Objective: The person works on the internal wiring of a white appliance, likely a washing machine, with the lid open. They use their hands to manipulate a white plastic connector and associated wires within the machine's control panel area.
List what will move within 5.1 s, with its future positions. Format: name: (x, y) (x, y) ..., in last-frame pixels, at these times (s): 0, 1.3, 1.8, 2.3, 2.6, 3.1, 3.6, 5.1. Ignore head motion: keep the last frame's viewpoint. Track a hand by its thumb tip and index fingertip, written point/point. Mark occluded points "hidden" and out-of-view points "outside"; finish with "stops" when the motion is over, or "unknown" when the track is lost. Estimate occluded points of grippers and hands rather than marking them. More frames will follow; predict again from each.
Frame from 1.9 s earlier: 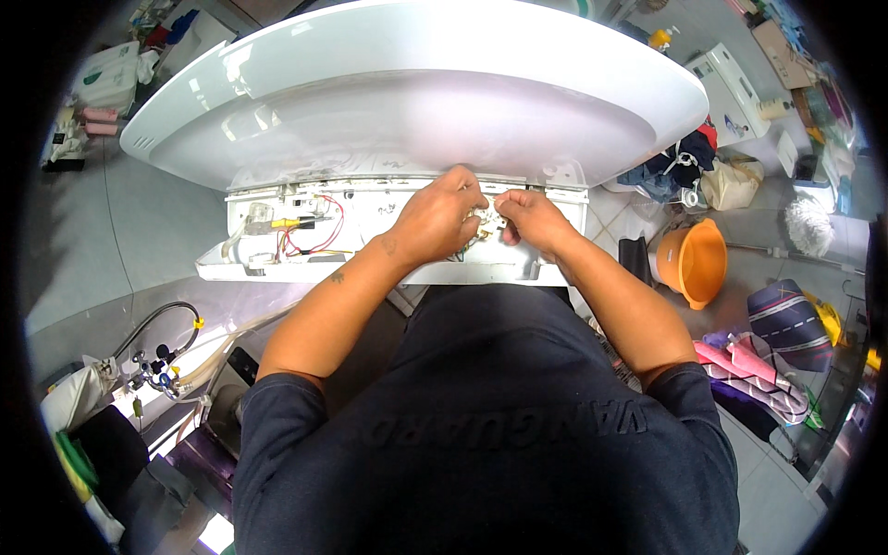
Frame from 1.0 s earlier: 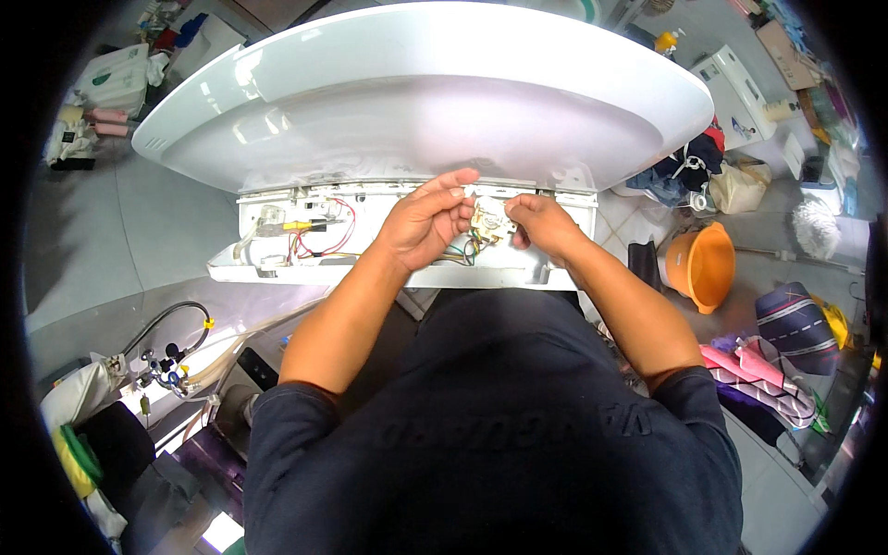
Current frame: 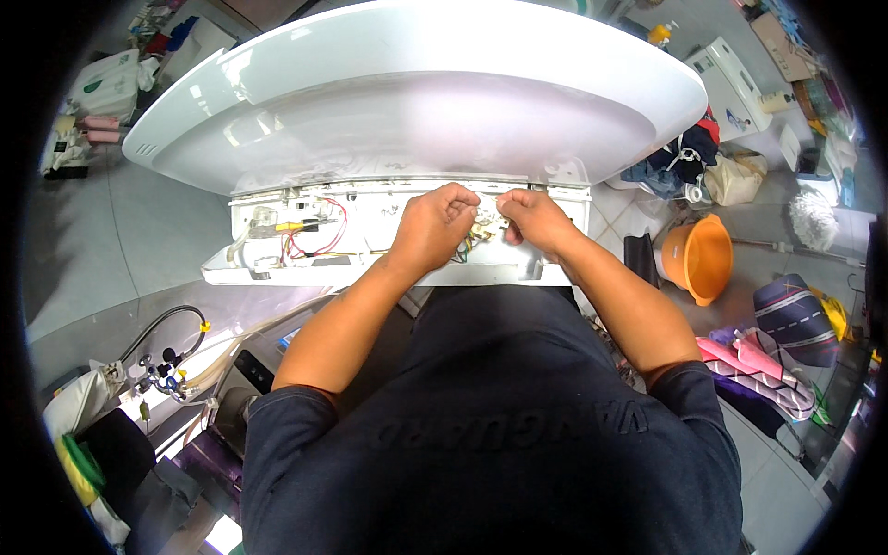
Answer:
left hand: (473, 208)/(473, 203) (474, 209)/(473, 204) (477, 219)/(475, 206) (477, 220)/(474, 213) (476, 216)/(474, 210) (476, 212)/(476, 207) (483, 224)/(490, 204) (481, 228)/(485, 207)

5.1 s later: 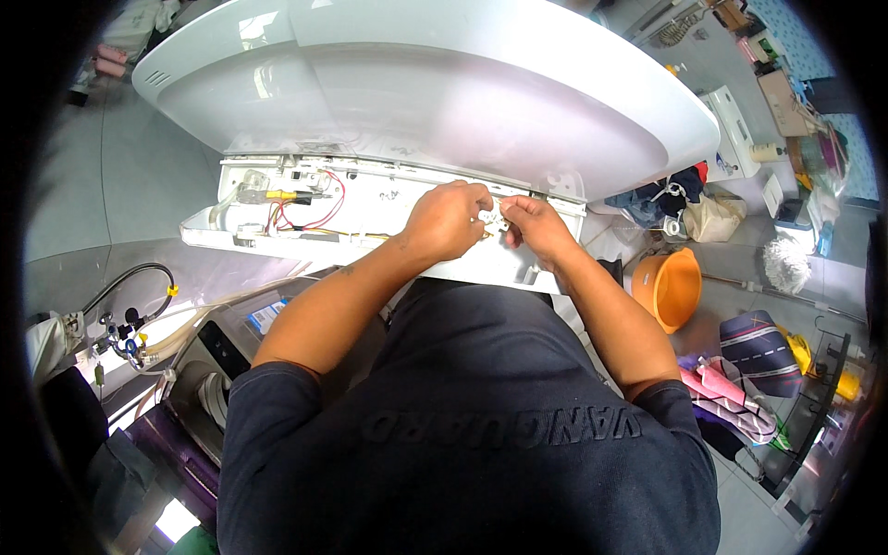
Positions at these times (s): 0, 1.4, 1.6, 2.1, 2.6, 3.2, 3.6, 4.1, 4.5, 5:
left hand: (478, 226)/(485, 207) (478, 223)/(482, 204) (479, 222)/(482, 204) (480, 212)/(477, 206) (477, 213)/(464, 192) (477, 217)/(474, 184) (475, 214)/(486, 181) (479, 218)/(471, 196) stops

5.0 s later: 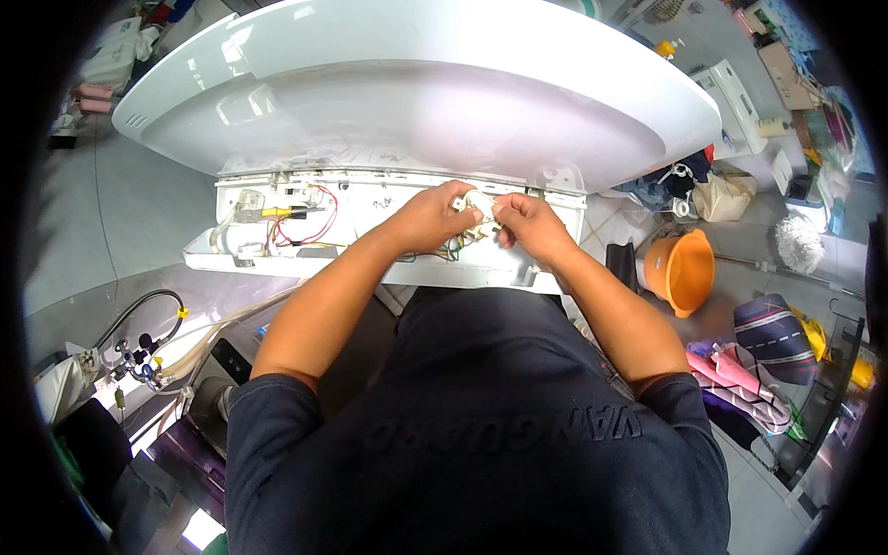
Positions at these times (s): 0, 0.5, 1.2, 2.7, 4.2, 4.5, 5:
right hand: (492, 207)/(488, 210) (495, 209)/(499, 196) (494, 216)/(495, 222) stops

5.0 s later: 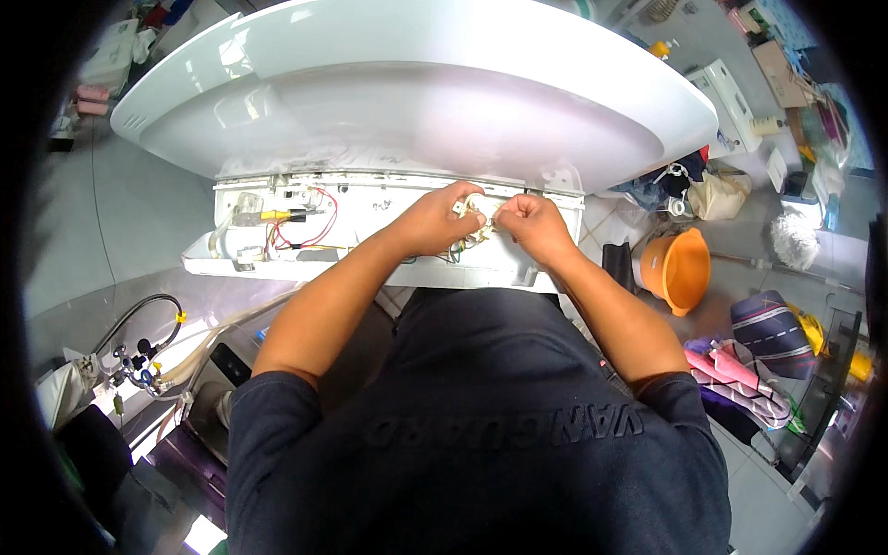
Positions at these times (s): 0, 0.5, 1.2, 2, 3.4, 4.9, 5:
left hand: (481, 220)/(477, 194) (474, 221)/(471, 196) (470, 224)/(470, 202) (469, 222)/(470, 201) (471, 235)/(477, 202) (483, 222)/(484, 203) (483, 223)/(483, 203)
right hand: (495, 217)/(499, 221) (490, 216)/(495, 222) (487, 219)/(492, 224) (486, 222)/(491, 224) (490, 234)/(494, 232) (503, 217)/(510, 217) (498, 220)/(505, 218)

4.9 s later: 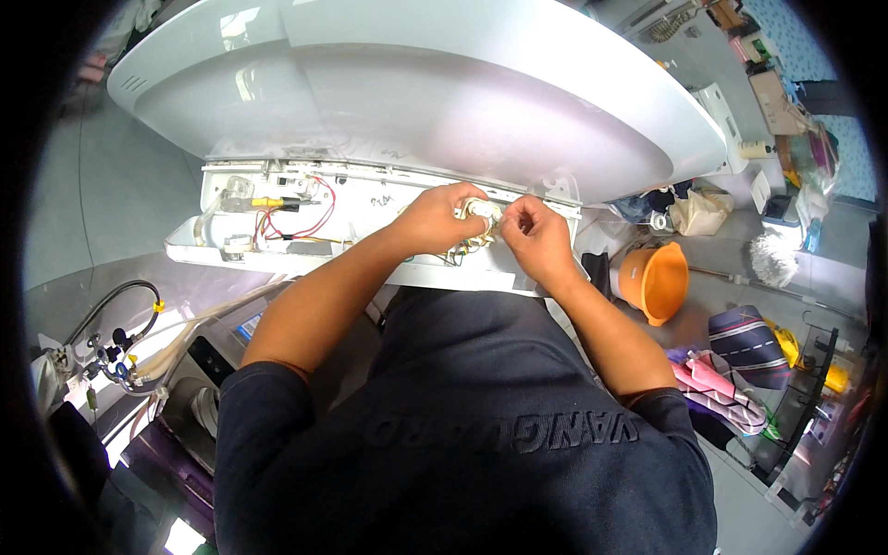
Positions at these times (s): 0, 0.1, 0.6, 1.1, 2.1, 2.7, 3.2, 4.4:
left hand: (483, 225)/(483, 205) (482, 226)/(482, 206) (482, 224)/(479, 201) (479, 224)/(475, 205) (477, 237)/(480, 201) (475, 238)/(479, 202) (476, 233)/(478, 199) (481, 244)/(488, 205)
right hand: (502, 222)/(508, 222) (498, 224)/(503, 222) (493, 222)/(496, 216) (493, 220)/(493, 214) (499, 235)/(500, 230) (509, 235)/(511, 230) (502, 234)/(505, 228) (506, 240)/(508, 233)

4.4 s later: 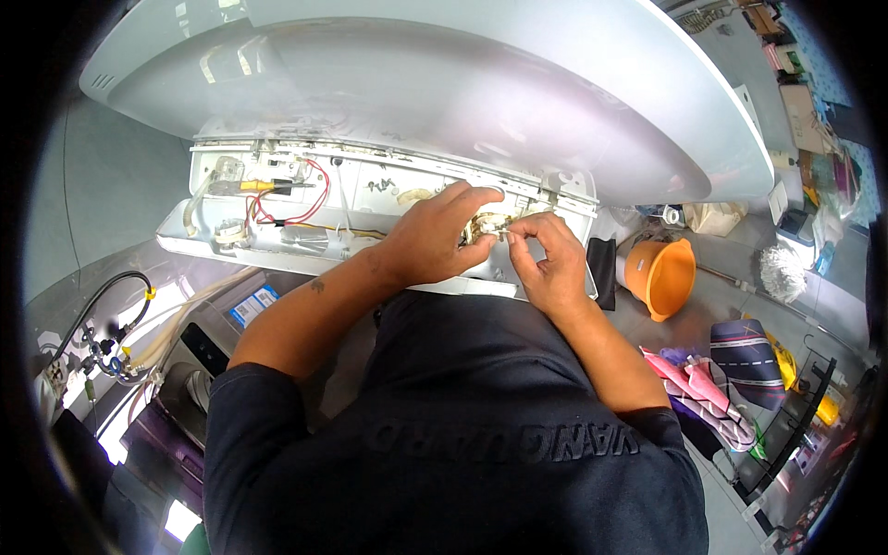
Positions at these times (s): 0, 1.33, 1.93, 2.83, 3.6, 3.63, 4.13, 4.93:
white plastic connector with wires: (487, 223) (491, 232) (490, 230) (491, 230) (487, 217) (487, 216) (477, 205) (474, 198)
left hand: (486, 239)/(496, 197) (489, 250)/(503, 207) (491, 244)/(500, 202) (492, 245)/(501, 202) (486, 235)/(497, 197) (484, 233)/(496, 197) (480, 222)/(486, 197) (481, 211)/(479, 185)
right hand: (514, 237)/(516, 230) (517, 239)/(521, 235) (519, 239)/(523, 235) (518, 239)/(522, 235) (511, 228)/(519, 222) (511, 227)/(519, 219) (496, 207)/(498, 203) (481, 211)/(482, 201)

